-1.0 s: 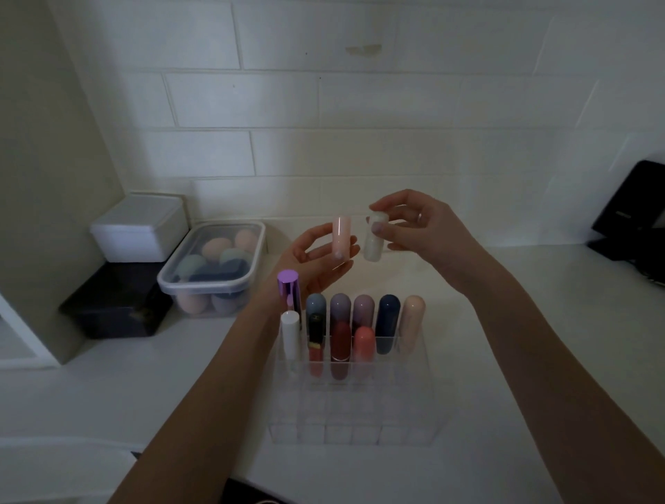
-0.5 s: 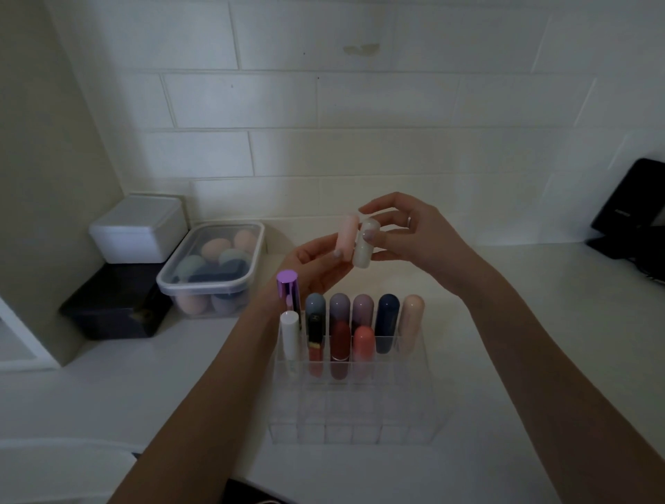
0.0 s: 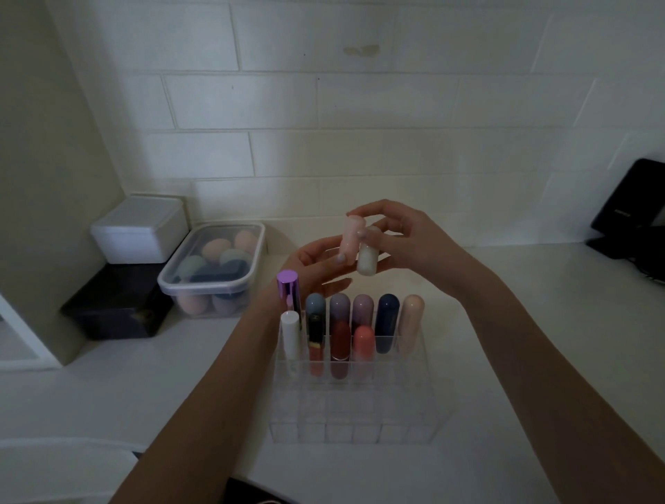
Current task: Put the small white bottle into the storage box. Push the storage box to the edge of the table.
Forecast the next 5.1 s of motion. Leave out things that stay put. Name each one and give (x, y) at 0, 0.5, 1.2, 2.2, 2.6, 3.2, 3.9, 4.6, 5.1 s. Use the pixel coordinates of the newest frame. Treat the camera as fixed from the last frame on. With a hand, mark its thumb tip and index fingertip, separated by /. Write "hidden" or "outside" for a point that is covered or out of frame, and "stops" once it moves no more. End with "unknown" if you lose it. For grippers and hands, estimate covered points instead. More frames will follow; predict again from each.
small white bottle: (369, 251) (416, 242) (412, 347) (428, 321) (416, 347) (412, 346) (387, 276) (348, 238) hidden
small pale pink bottle: (351, 239) (394, 229) (389, 347) (392, 357) (392, 357) (389, 358) (366, 280) (329, 237) hidden
clear storage box with lipsticks: (353, 385) (353, 385) (353, 385) (353, 385) (353, 385) (358, 385) (340, 304) (314, 259) (309, 258)
left hand: (345, 258)/(350, 241) (342, 253)/(347, 254) (291, 297)/(309, 314) (273, 312)/(285, 318) (275, 317)/(284, 320) (286, 345)/(274, 376) (279, 282)/(277, 296) (332, 281)/(313, 234) (335, 289)/(345, 253)
right hand: (357, 231)/(350, 217) (403, 211)/(394, 201) (384, 333)/(402, 338) (429, 317)/(439, 299) (420, 324)/(426, 334) (422, 358)/(406, 359) (394, 285)/(399, 310) (350, 242)/(353, 259) (274, 215)/(261, 201)

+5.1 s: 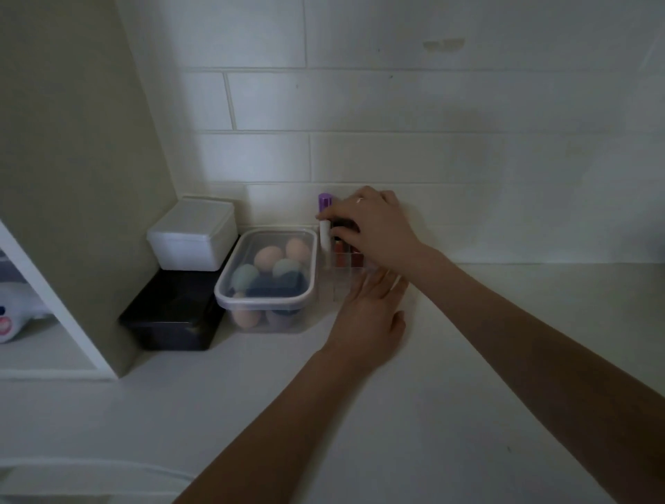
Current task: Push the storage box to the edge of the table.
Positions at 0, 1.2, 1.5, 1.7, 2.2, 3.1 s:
left hand: (395, 309)/(404, 268) (391, 312)/(406, 257) (400, 309)/(395, 250) (403, 308)/(397, 253) (401, 308)/(392, 256) (403, 308)/(394, 263)
right hand: (332, 225)/(317, 209) (423, 246)/(422, 240) (395, 254)/(400, 242) (395, 254)/(404, 243) (375, 237)/(377, 209) (338, 229)/(343, 218)

